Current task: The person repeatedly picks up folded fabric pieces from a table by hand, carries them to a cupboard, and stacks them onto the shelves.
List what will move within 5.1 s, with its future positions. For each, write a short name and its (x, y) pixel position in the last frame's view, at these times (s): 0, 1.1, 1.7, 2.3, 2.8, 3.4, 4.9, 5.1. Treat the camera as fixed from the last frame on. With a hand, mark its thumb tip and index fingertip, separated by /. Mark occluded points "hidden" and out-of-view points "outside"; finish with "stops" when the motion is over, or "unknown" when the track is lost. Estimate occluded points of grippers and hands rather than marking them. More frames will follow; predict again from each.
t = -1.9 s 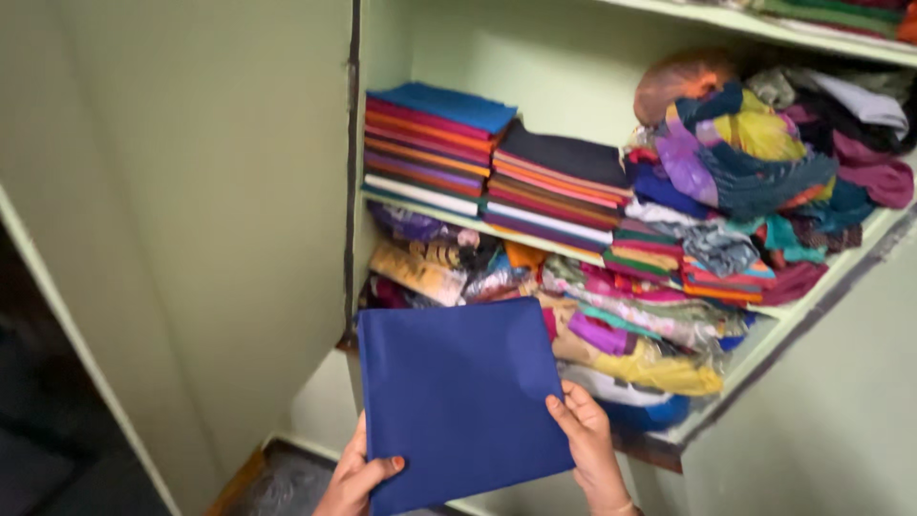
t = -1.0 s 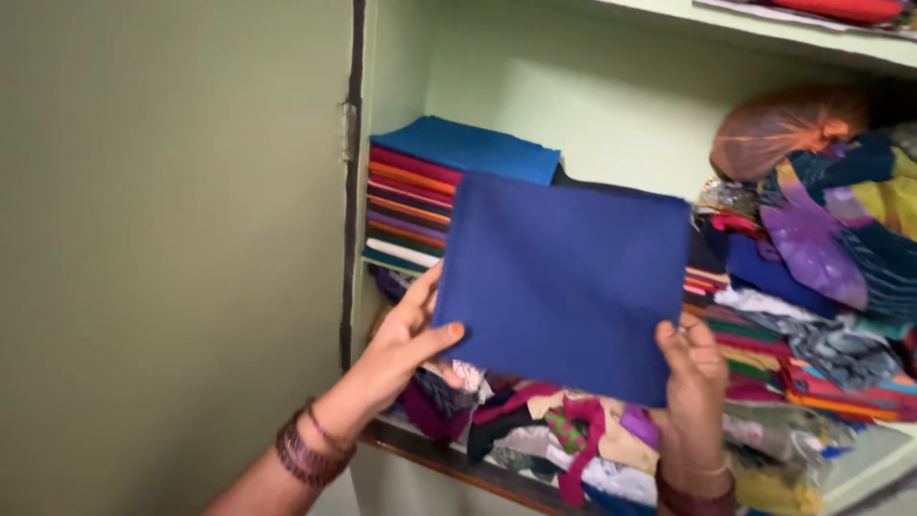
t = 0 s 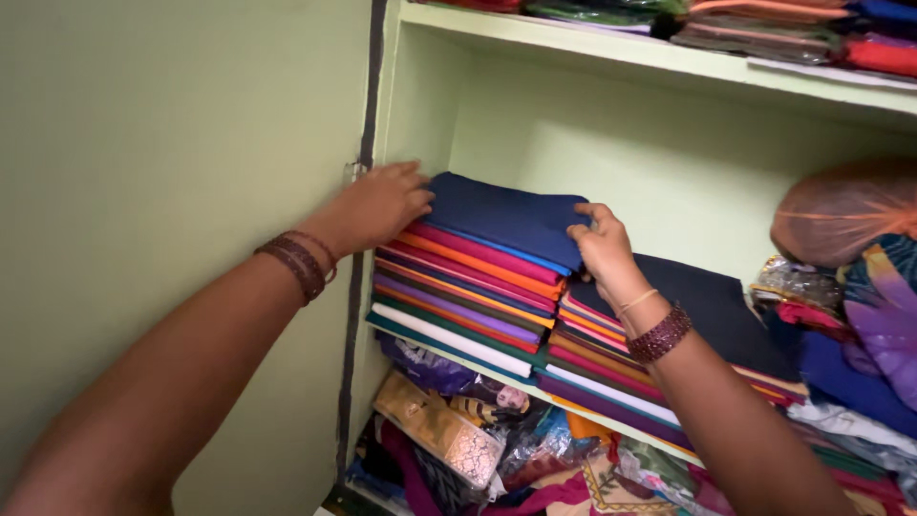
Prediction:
navy blue folded fabric: (504, 218) (495, 214) (495, 220) (500, 215) (498, 210) (456, 185) hidden hidden
left hand: (421, 207)/(426, 190) (402, 217)/(420, 207) (410, 229)/(423, 219) (411, 228)/(436, 202) (438, 235)/(456, 209) (397, 224)/(409, 202) outside outside
right hand: (571, 228)/(574, 209) (556, 213)/(564, 210) (524, 226)/(544, 214) (553, 229)/(568, 226) (581, 221)/(593, 207) (562, 446)/(544, 436) outside unknown

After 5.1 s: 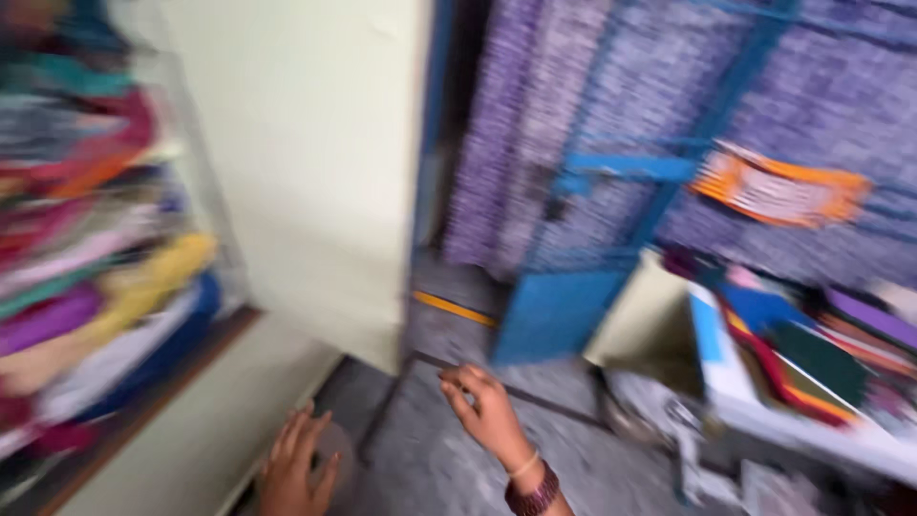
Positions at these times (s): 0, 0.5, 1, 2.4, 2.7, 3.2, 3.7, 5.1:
purple folded fabric: (868, 315) (868, 315) (868, 315) (868, 315) (868, 315) (868, 315) (872, 325) (819, 371)
left hand: (337, 456)/(323, 417) (572, 467)/(576, 427) (644, 399)/(650, 366) (788, 324)/(791, 315) (795, 320)/(796, 324) (829, 322)/(823, 324) (844, 322)/(840, 325) (767, 353)/(772, 356)
right hand: (445, 387)/(444, 378) (698, 457)/(696, 452) (749, 398)/(750, 396) (836, 346)/(839, 347) (857, 363)/(861, 365) (864, 382)/(870, 385) (864, 398)/(869, 404) (867, 408)/(857, 410)

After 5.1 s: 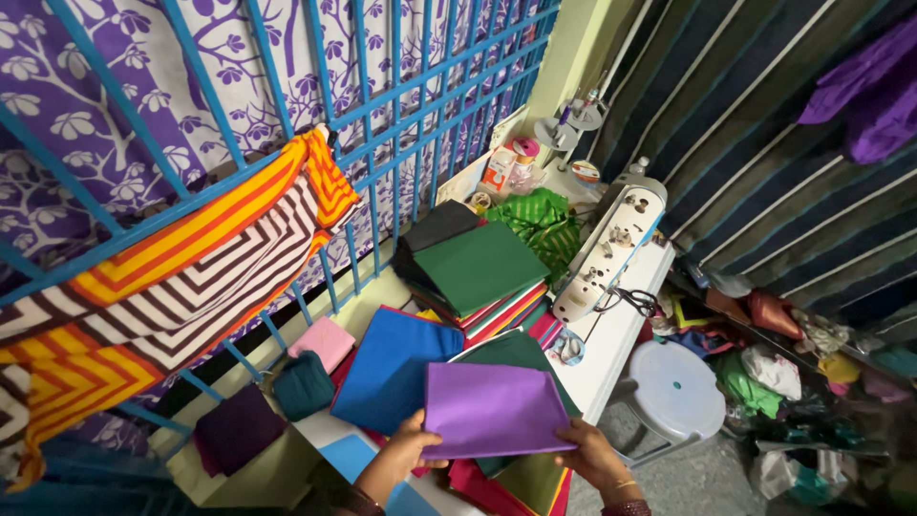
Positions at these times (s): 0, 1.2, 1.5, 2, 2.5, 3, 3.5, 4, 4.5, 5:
purple folded fabric: (496, 410) (569, 482) outside outside hidden hidden hidden hidden hidden hidden
left hand: (439, 438)/(441, 412) (498, 447)/(504, 431) outside outside outside unknown
right hand: (561, 425)/(551, 421) outside/(621, 504) outside outside unknown

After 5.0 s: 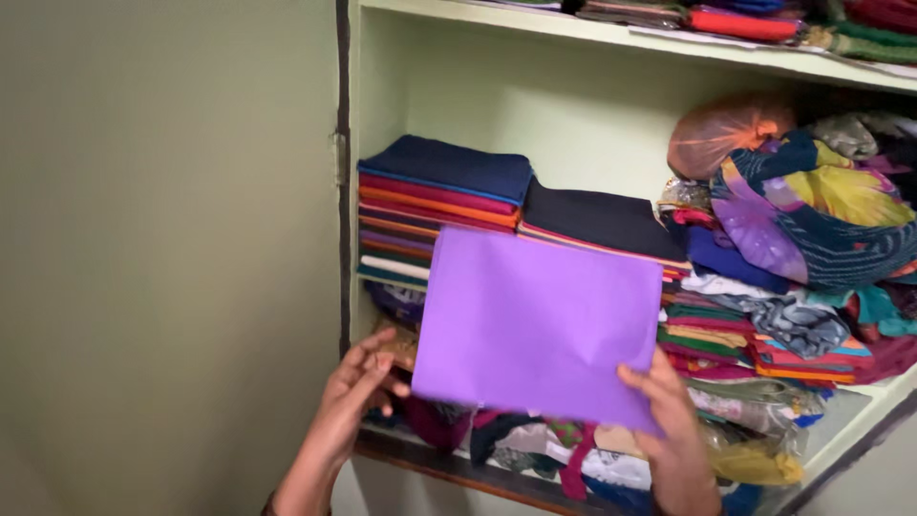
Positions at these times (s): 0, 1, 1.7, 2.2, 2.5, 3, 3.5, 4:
purple folded fabric: (542, 327) (466, 164) (588, 210) (575, 214) (586, 216) (582, 207) (581, 208) (595, 208)
left hand: (385, 355)/(391, 331) (366, 326)/(368, 304) (367, 333)/(373, 312) (404, 315)/(407, 296) (508, 261)/(513, 230) (536, 223)/(540, 201) (531, 225)/(519, 229) (560, 194)/(558, 200)
right hand: (619, 370)/(617, 337) (519, 170)/(517, 164) (635, 217)/(641, 204) (635, 217)/(629, 217) (647, 223)/(641, 216) (654, 211)/(655, 212) (651, 214)/(650, 215) (650, 220)/(650, 221)

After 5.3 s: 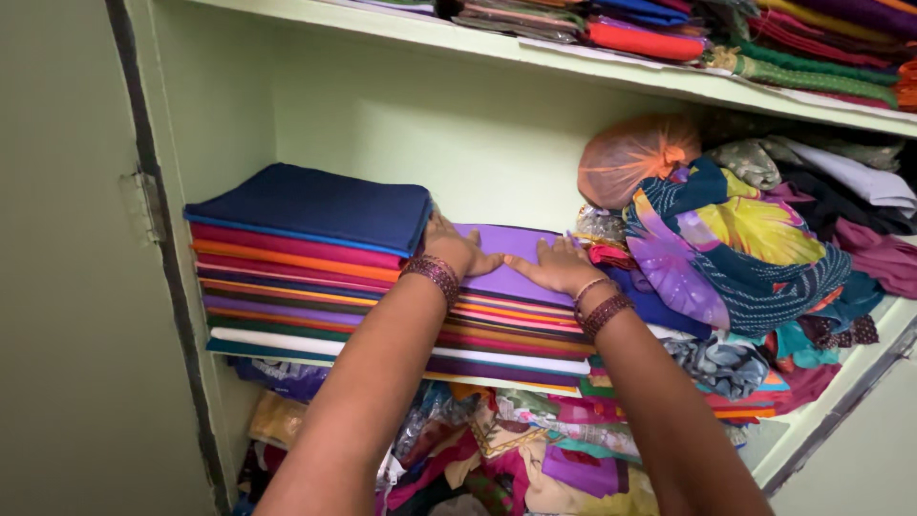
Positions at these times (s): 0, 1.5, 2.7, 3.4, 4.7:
purple folded fabric: (507, 261) (511, 255) (495, 227) (495, 227) hidden
left hand: (505, 258)/(475, 228) (511, 253)/(462, 219) (426, 470)/(398, 391) outside unknown
right hand: (506, 261)/(544, 238) (535, 262)/(566, 252) (599, 485)/(633, 442) outside unknown

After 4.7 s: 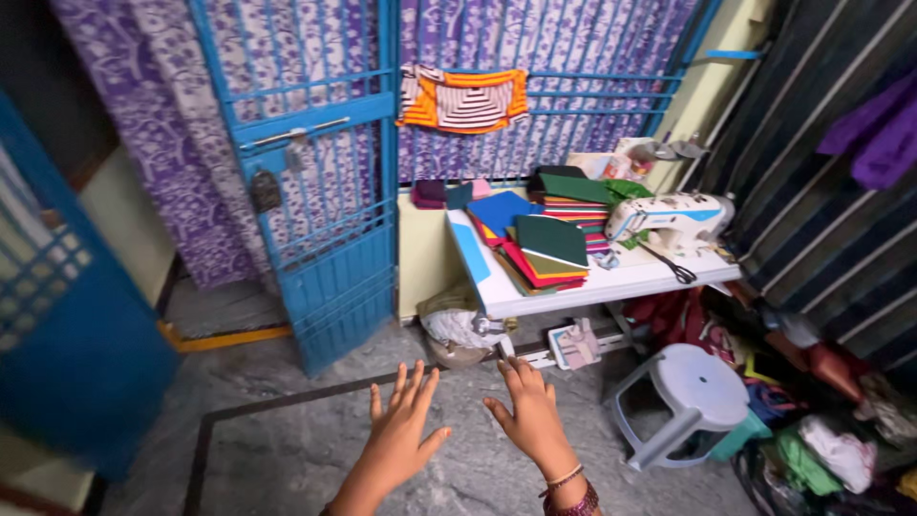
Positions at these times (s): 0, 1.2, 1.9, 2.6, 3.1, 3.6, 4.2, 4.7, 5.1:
green folded fabric: (580, 189) (580, 189) (580, 189) (570, 188) (557, 206) (534, 232) (543, 228) (555, 262) (579, 309)
left hand: (447, 429)/(430, 367) (489, 270)/(488, 238) (528, 222)/(528, 209) (553, 191)/(549, 196) (537, 221)/(537, 217) (506, 240)/(510, 235) (513, 220)/(521, 228) (529, 236)/(541, 245) (560, 272)/(569, 286)
right hand: (487, 403)/(502, 363) (528, 264)/(539, 248) (553, 232)/(562, 224) (569, 270)/(580, 266) (574, 237)/(568, 249) (560, 240)/(555, 242) (565, 237)/(567, 236) (577, 268)/(582, 273) (598, 328)/(609, 329)

